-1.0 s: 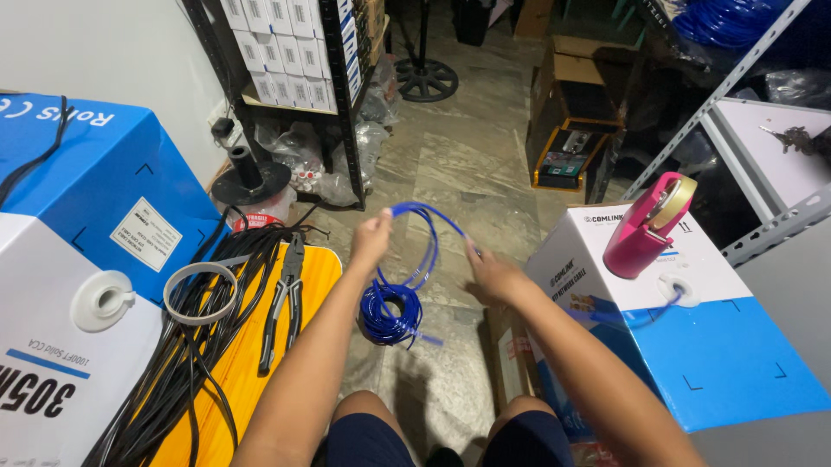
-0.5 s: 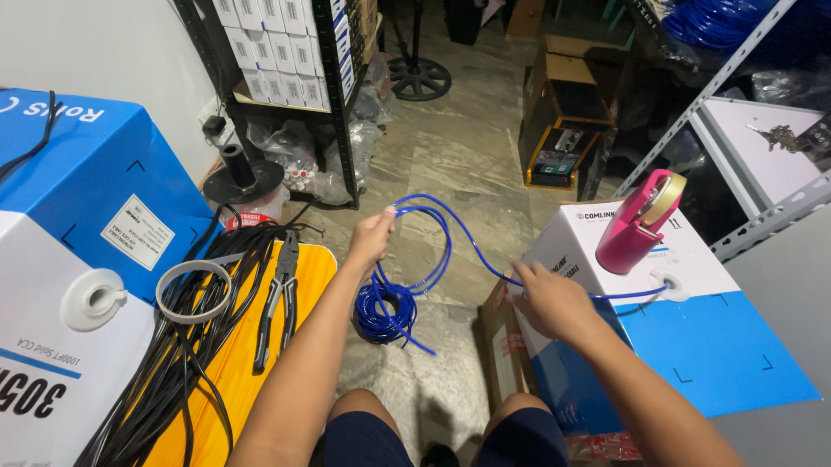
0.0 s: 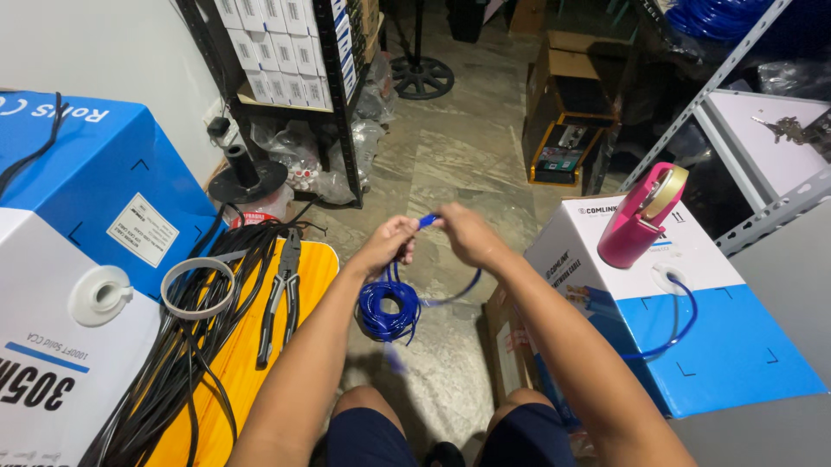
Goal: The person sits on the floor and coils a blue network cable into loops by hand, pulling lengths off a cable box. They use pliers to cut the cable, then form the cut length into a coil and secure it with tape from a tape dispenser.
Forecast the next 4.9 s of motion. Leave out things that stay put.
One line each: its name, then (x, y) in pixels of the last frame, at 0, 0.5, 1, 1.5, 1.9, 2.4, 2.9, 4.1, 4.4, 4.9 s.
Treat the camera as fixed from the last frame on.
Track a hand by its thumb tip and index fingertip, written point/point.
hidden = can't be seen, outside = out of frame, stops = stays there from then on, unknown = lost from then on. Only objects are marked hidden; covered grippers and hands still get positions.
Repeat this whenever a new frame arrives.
blue network cable: (423, 246) (428, 244) (403, 232) (428, 243) (443, 252) (440, 250) (447, 248) (453, 251) (436, 238) (402, 237)
left hand: (413, 222)/(415, 231) (414, 221)/(415, 238) (368, 195)/(371, 221) (413, 214)/(408, 232) (433, 225)/(435, 242) (428, 224)/(428, 241) (424, 227)/(430, 235) (423, 229)/(424, 245) (397, 213)/(403, 230) (372, 207)/(379, 225)
right hand: (438, 223)/(435, 216) (446, 220)/(444, 213) (550, 313)/(531, 287) (455, 294)/(445, 292) (448, 252)/(444, 249) (618, 275)/(614, 270) (598, 241)/(594, 241) (634, 217)/(636, 226) (565, 205)/(583, 225) (612, 207)/(621, 190)

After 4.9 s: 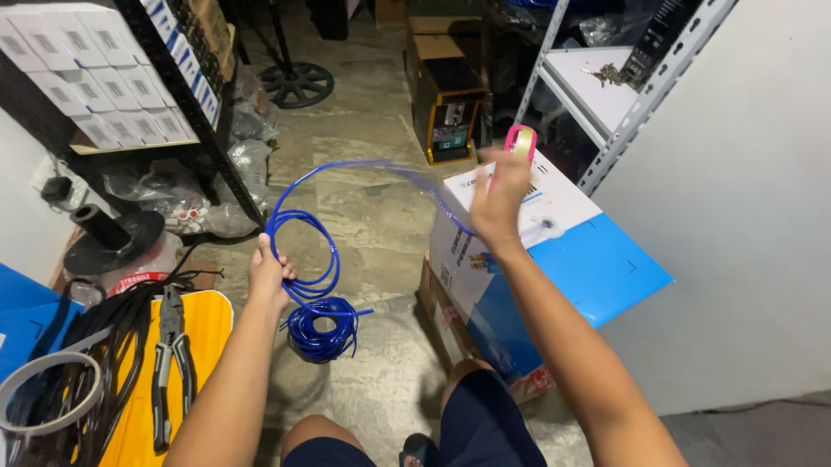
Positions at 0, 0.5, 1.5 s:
left hand: (261, 233)/(276, 249) (273, 232)/(286, 248) (282, 233)/(296, 246)
right hand: (481, 175)/(484, 157) (480, 191)/(503, 183) (454, 161)/(476, 157)

